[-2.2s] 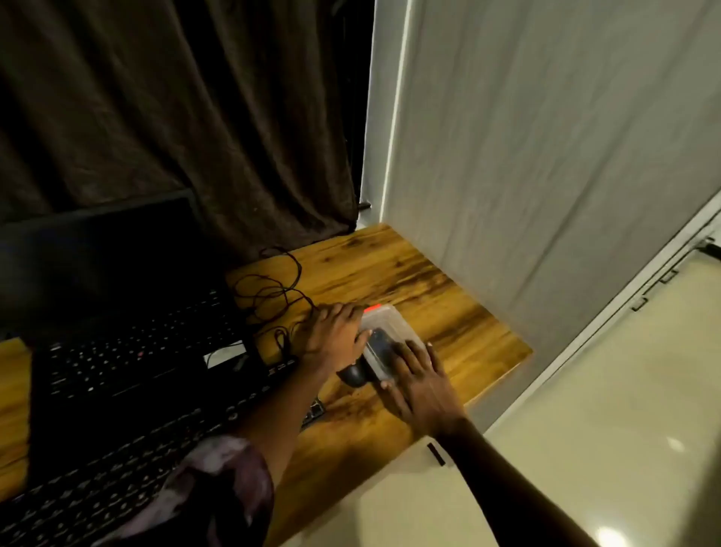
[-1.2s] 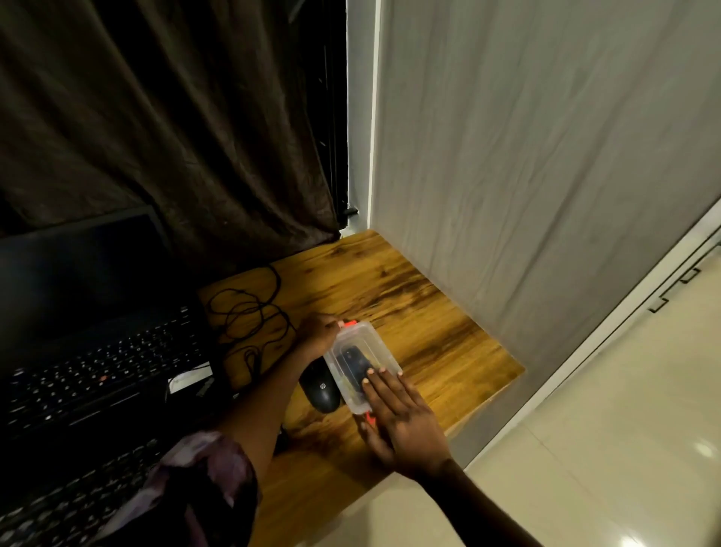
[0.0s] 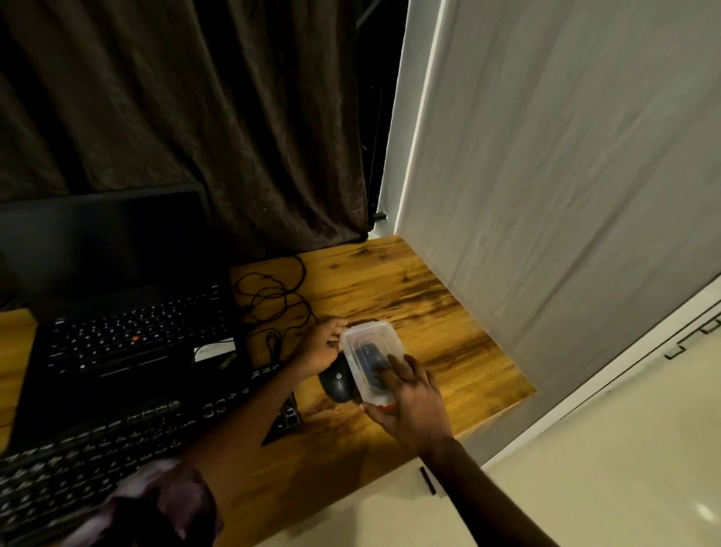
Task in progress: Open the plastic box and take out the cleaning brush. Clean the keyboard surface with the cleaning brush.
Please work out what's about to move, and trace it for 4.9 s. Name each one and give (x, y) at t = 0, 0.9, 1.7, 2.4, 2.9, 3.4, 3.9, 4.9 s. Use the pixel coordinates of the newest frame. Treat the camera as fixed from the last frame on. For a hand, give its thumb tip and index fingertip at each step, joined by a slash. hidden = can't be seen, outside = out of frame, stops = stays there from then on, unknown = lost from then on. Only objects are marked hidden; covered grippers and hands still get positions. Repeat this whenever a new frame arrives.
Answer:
clear plastic box with red latches: (374, 361) (383, 363) (384, 356) (392, 354) stops
small black cleaning brush: (372, 364) (372, 364) (367, 360) (324, 336) (219, 361) (172, 379) (97, 393) outside
left hand: (330, 347)/(343, 326) (346, 351)/(347, 335) (348, 350)/(352, 327) (321, 346)/(321, 333) (211, 382)/(215, 356) (149, 410)/(164, 374) (76, 419)/(74, 397) outside
right hand: (365, 407)/(377, 368) (457, 368)/(449, 357) (364, 368)/(373, 348) (326, 358)/(333, 320) (225, 378)/(216, 363) (162, 395)/(150, 405) (87, 424)/(88, 403) outside

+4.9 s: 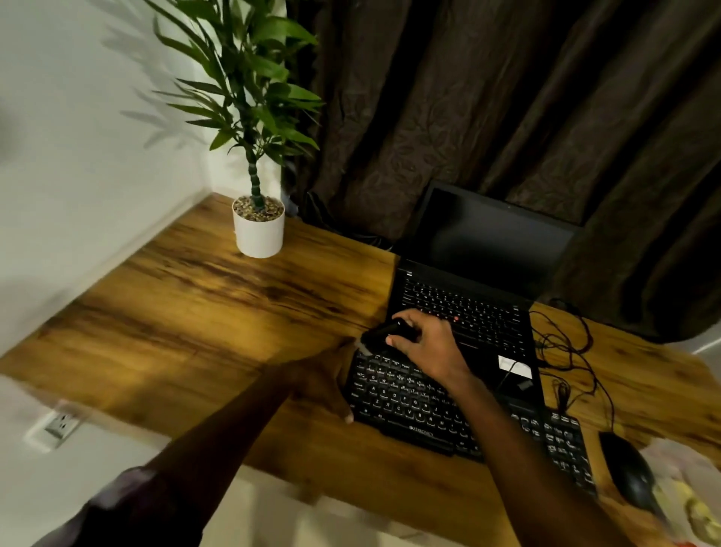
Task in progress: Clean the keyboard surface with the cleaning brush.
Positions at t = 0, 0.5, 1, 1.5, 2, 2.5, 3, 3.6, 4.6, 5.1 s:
small black cleaning brush: (385, 335) (392, 332) (398, 333) (391, 333) (382, 332) (395, 337) (414, 342) (434, 344) (424, 344) (405, 337)
right hand: (390, 341)/(393, 319) (389, 338)/(387, 312) (396, 338)/(394, 312) (390, 338)/(388, 310) (383, 339)/(381, 308) (395, 342)/(395, 310) (414, 348)/(409, 322) (437, 350)/(430, 327) (427, 352)/(423, 328) (405, 346)/(402, 321)

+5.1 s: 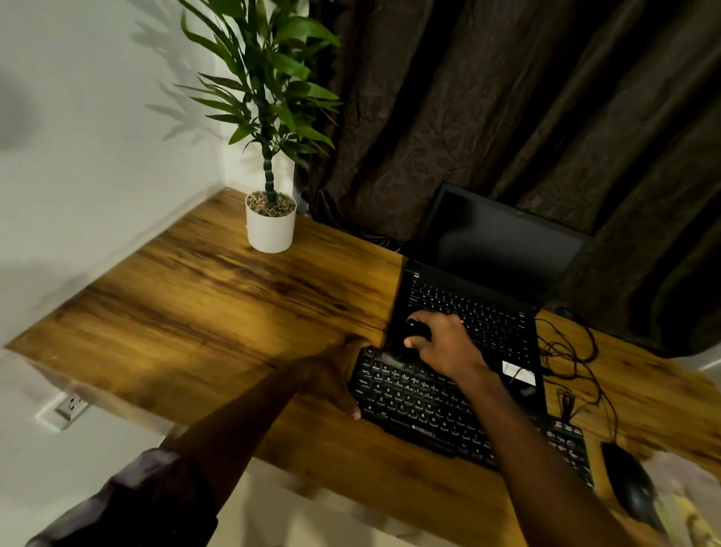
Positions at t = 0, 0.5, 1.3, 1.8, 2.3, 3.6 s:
small black cleaning brush: (410, 337) (396, 336) (402, 336) (394, 339) (396, 341) (418, 341)
right hand: (410, 346)/(408, 321) (392, 341)/(396, 315) (402, 341)/(400, 317) (396, 339)/(394, 315) (409, 344)/(391, 328) (419, 342)/(409, 317)

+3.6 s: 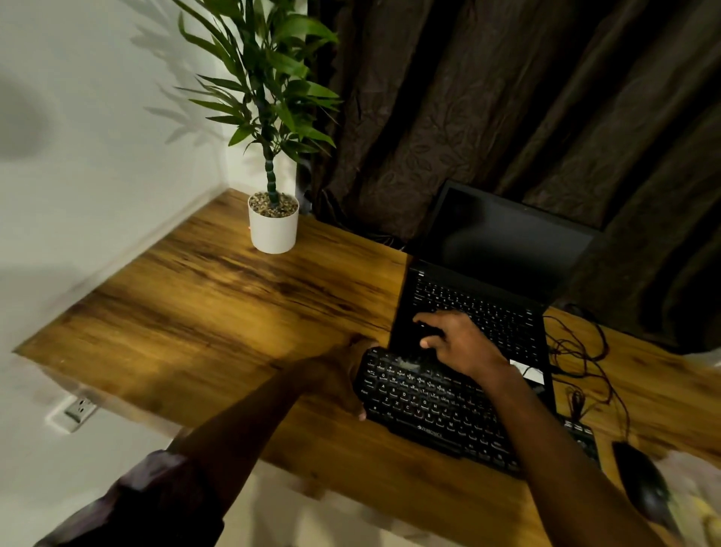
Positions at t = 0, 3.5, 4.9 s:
small black cleaning brush: (422, 341) (495, 365) (525, 380)
left hand: (360, 415)/(378, 339) (359, 423)/(376, 356) (364, 422)/(377, 344)
right hand: (424, 342)/(414, 316) (501, 367)/(492, 344) (530, 386)/(523, 360)

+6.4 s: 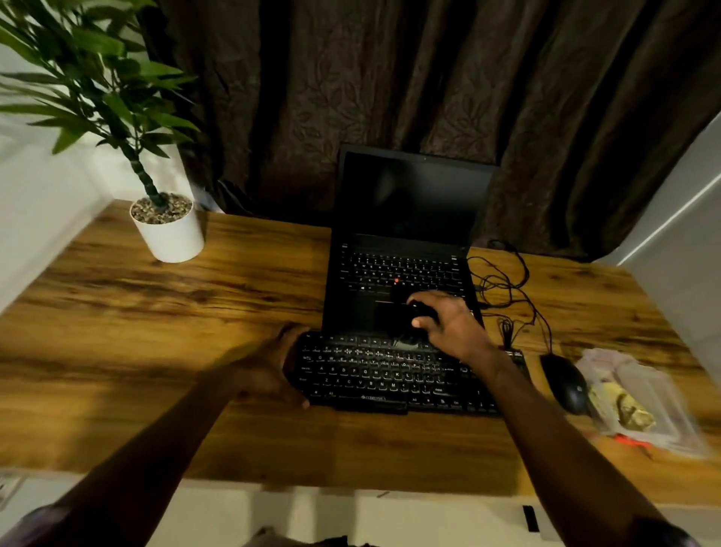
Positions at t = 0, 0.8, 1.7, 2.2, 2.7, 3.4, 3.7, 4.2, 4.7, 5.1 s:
small black cleaning brush: (415, 320) (416, 324) (377, 320) (371, 317) (348, 316) (341, 316) (316, 314) (312, 321) (316, 326) (328, 327)
left hand: (300, 405)/(307, 340) (308, 405)/(309, 323) (306, 406)/(308, 322) (300, 408)/(309, 322) (299, 410)/(305, 320) (298, 410)/(306, 321) (302, 408)/(300, 318) (303, 407)/(301, 318) (301, 406)/(303, 319) (301, 405)/(306, 320)
right hand: (417, 321)/(408, 301) (423, 328)/(413, 304) (380, 321)/(371, 298) (376, 319)/(366, 297) (353, 318)/(344, 296) (346, 317)/(337, 294) (316, 317)/(309, 293) (312, 323)/(305, 300) (319, 327)/(310, 303) (332, 327)/(324, 300)

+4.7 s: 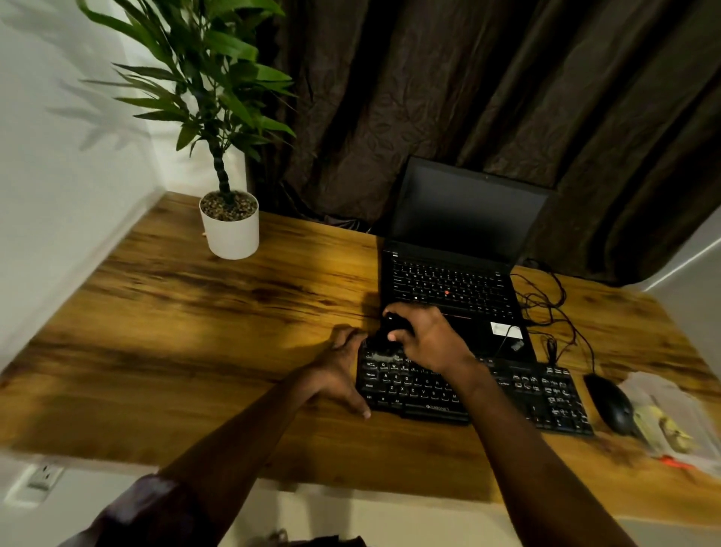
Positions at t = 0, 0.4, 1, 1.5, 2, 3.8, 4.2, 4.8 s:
small black cleaning brush: (390, 334) (401, 335) (401, 334) (411, 336) (426, 337) (470, 349) (471, 345) (498, 349)
left hand: (368, 411)/(364, 325) (367, 411)/(367, 327) (368, 410)/(366, 326) (367, 412)/(367, 327) (367, 413)/(366, 328) (387, 417)/(377, 331) unknown
right hand: (393, 335)/(384, 311) (405, 336)/(396, 308) (402, 336)/(393, 310) (415, 337)/(406, 310) (431, 341)/(421, 316) (477, 353)/(466, 327) (478, 345)/(466, 322) (503, 350)/(489, 327)

